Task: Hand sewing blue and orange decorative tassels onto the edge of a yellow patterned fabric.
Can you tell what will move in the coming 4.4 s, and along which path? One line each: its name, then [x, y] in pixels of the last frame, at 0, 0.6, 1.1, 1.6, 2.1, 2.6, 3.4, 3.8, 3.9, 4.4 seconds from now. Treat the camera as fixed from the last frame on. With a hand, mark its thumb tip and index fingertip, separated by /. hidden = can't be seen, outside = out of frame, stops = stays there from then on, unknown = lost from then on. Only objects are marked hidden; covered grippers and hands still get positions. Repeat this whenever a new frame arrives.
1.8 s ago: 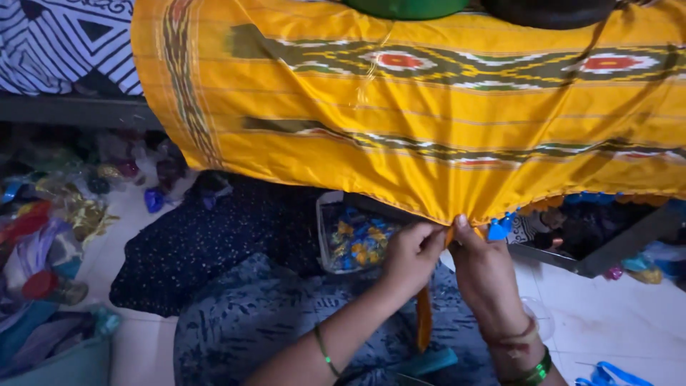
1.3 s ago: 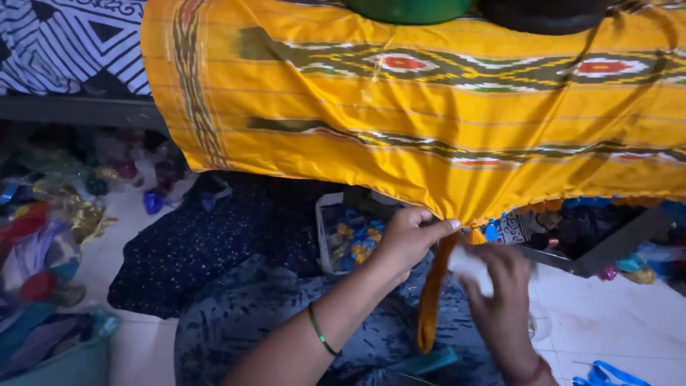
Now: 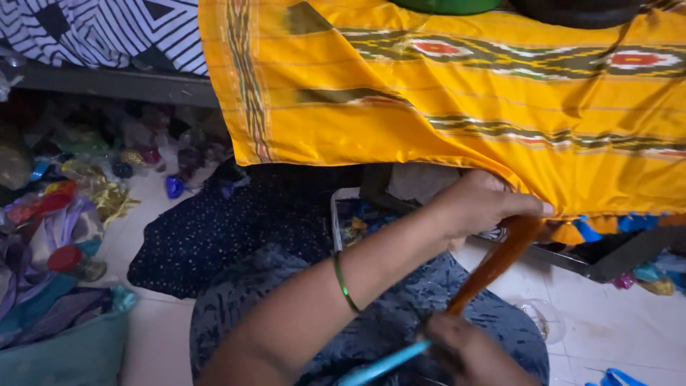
yellow patterned fabric: [450, 99] [457, 105] [451, 101] [449, 104] [451, 105] [446, 108] [459, 116] [469, 115] stops
orange thread skein: [491, 268] [473, 250] [464, 251] [473, 235] [468, 258] [456, 275] [475, 277] [465, 275] [465, 271] hidden
teal comb: [388, 363] [571, 283] [586, 242] [568, 257] [443, 343] [461, 333] stops
left hand: [540, 209]/[546, 195] [498, 218]/[504, 221] [488, 220]/[493, 220] [486, 215]/[492, 213] [488, 230]/[494, 236] [470, 247]/[475, 253] [495, 235]/[497, 236] [474, 225]/[474, 209] [476, 226]/[476, 211] [477, 227]/[476, 218]
right hand: [434, 350]/[425, 333] [595, 283]/[555, 249] [577, 275]/[542, 252] [560, 270]/[527, 253] [492, 352]/[469, 323] [489, 222]/[479, 218] [505, 219]/[509, 211] [417, 130]/[402, 135] [421, 130]/[408, 135] [412, 127]/[398, 127]

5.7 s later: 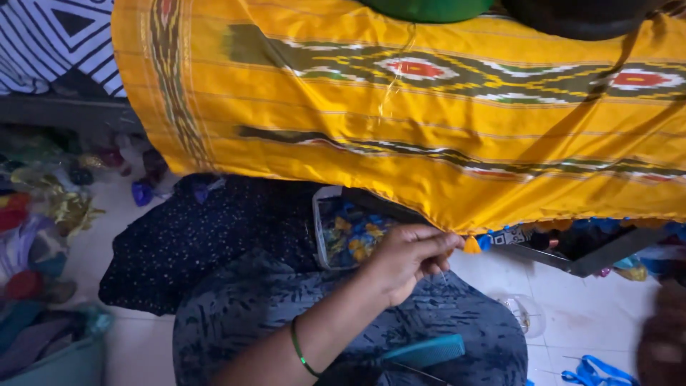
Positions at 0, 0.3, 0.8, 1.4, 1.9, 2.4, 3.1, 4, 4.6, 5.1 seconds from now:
yellow patterned fabric: [423, 118] [426, 114] [426, 119] [438, 118] [449, 113] [454, 130] [438, 116] [437, 120] [428, 116] [427, 123]
orange thread skein: hidden hidden hidden [436, 284] [428, 283] hidden hidden [437, 250] [442, 242] [456, 266]
sewing needle with gold thread: hidden hidden [464, 303] [459, 289] hidden hidden hidden hidden hidden hidden
left hand: [449, 237]/[457, 246] [454, 248]/[466, 251] [455, 243]/[463, 253] [459, 242]/[465, 252] [472, 258]/[462, 264] [465, 253]/[469, 246] [457, 249]/[453, 246] [457, 251]/[456, 247] [452, 250]/[450, 243] [462, 269]/[453, 259]
right hand: [646, 328]/[633, 309] [462, 306]/[446, 260] [483, 332]/[493, 286] [487, 297]/[483, 288] [491, 241]/[469, 223] [473, 237]/[470, 223] [482, 256]/[457, 242] [499, 282]/[480, 267] [479, 238]/[477, 222] [475, 256]/[470, 264]

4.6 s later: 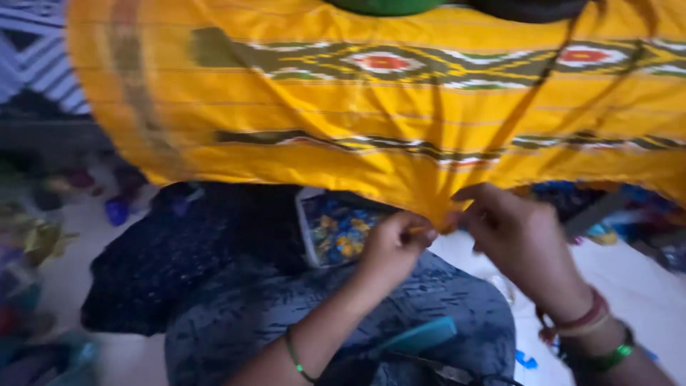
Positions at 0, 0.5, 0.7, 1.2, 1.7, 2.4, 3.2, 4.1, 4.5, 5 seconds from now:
yellow patterned fabric: [397, 109] [396, 116] [392, 119] [390, 117] [392, 123] [393, 120] [399, 120] [397, 119] stops
orange thread skein: [420, 231] [436, 252] [421, 259] [431, 251] hidden hidden hidden hidden hidden hidden
left hand: [431, 238]/[428, 231] [442, 254]/[433, 246] [423, 233]/[421, 234] [411, 232]/[406, 227] [438, 262]/[432, 258] [445, 263]/[445, 251] [440, 251]/[437, 247] [444, 264]/[441, 261] [439, 250]/[438, 250] [439, 263]/[437, 259]
right hand: [453, 223]/[450, 208] [453, 241]/[449, 250] [452, 243]/[450, 252] [447, 244]/[445, 251] [442, 244]/[442, 242] [469, 254]/[457, 240] [459, 261]/[447, 239] [461, 260]/[462, 245] [451, 258]/[454, 242] [466, 265]/[459, 249]

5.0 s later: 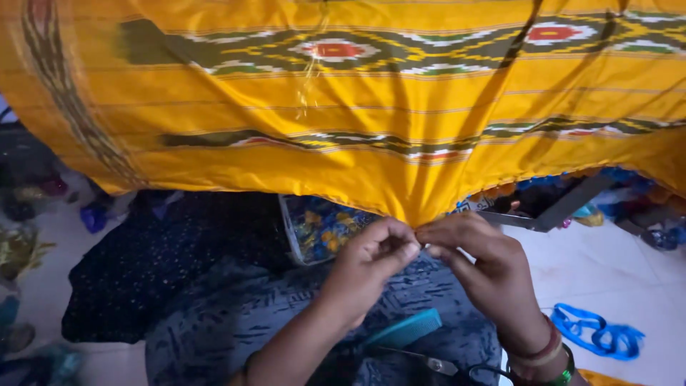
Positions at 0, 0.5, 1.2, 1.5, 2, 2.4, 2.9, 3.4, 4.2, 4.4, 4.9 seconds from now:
yellow patterned fabric: [356, 105] [352, 101] [350, 102] [352, 104] [344, 106] [346, 104] [349, 100] [345, 103] [345, 102] [351, 101] [349, 89]
orange thread skein: hidden [418, 241] [416, 240] [415, 240] [412, 239] [410, 239] [407, 239] [403, 248] [396, 247] [397, 246] [401, 233]
left hand: [414, 250]/[412, 246] [412, 247]/[412, 243] [412, 248]/[411, 248] [413, 248]/[409, 248] [413, 260]/[412, 254] [413, 250]/[414, 235] [396, 232]/[402, 223] [392, 238]/[404, 213] [387, 229]/[389, 220] [398, 222]/[392, 220] [404, 209]/[401, 211]
right hand: [440, 250]/[432, 235] [443, 243]/[442, 231] [430, 250]/[432, 236] [449, 245]/[453, 231] [436, 220]/[439, 213] [431, 241]/[431, 238] [433, 240]/[436, 233] [434, 243]/[434, 240] [429, 238]/[421, 227] [433, 238]/[418, 225] [433, 237]/[426, 225]

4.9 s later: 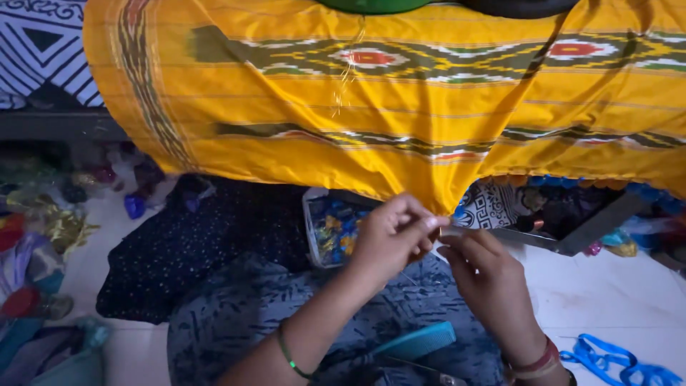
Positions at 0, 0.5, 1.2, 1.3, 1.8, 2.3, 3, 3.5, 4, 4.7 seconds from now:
yellow patterned fabric: [386, 105] [392, 119] [389, 116] [393, 116] [384, 121] [389, 110] [390, 117] stops
orange thread skein: [424, 244] [420, 261] [419, 261] [417, 265] [432, 258] [431, 252] [433, 263] hidden hidden hidden
left hand: [429, 221]/[426, 223] [434, 237]/[431, 234] [432, 240]/[428, 240] [435, 246]/[432, 243] [426, 231]/[420, 233] [430, 223]/[424, 224] [428, 242]/[432, 232] [451, 251]/[450, 245] [436, 246]/[431, 242] [435, 243]/[430, 235]
right hand: [456, 251]/[449, 238] [451, 239]/[461, 211] [457, 252]/[451, 238] [453, 262]/[448, 242] [478, 244]/[480, 244] [476, 253]/[478, 255] [487, 259]/[488, 255] [476, 271]/[474, 268] [455, 247]/[474, 202] [454, 247]/[451, 234]

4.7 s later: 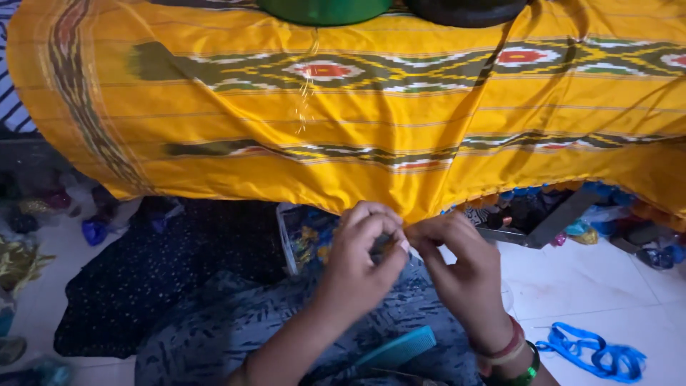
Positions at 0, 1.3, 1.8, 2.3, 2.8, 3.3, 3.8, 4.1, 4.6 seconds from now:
yellow patterned fabric: [343, 120] [337, 122] [340, 113] [356, 108] [349, 105] [350, 104] [353, 100] [351, 102] [348, 112]
orange thread skein: hidden [397, 245] [401, 221] [383, 267] [382, 265] [381, 248] [399, 213] [399, 216] [371, 264]
black-handled metal scissors: [437, 382] [437, 382] outside [479, 374] [461, 286] [504, 274] [463, 236] [456, 233] [462, 237]
sewing needle with gold thread: [391, 283] [391, 283] [392, 263] [393, 243] [394, 225] hidden hidden hidden hidden
left hand: [399, 244]/[394, 236] [399, 263]/[396, 261] [393, 227]/[391, 229] [392, 219]/[390, 221] [385, 223]/[382, 226] [404, 208]/[408, 209] [396, 223]/[394, 231] [397, 225]/[394, 237] [396, 225]/[397, 232]
right hand: [419, 246]/[414, 234] [417, 304]/[413, 294] outside outside [487, 345]/[499, 341] [519, 333]/[539, 316] [483, 288]/[506, 254] [474, 288]/[497, 248] [485, 287]/[499, 261]

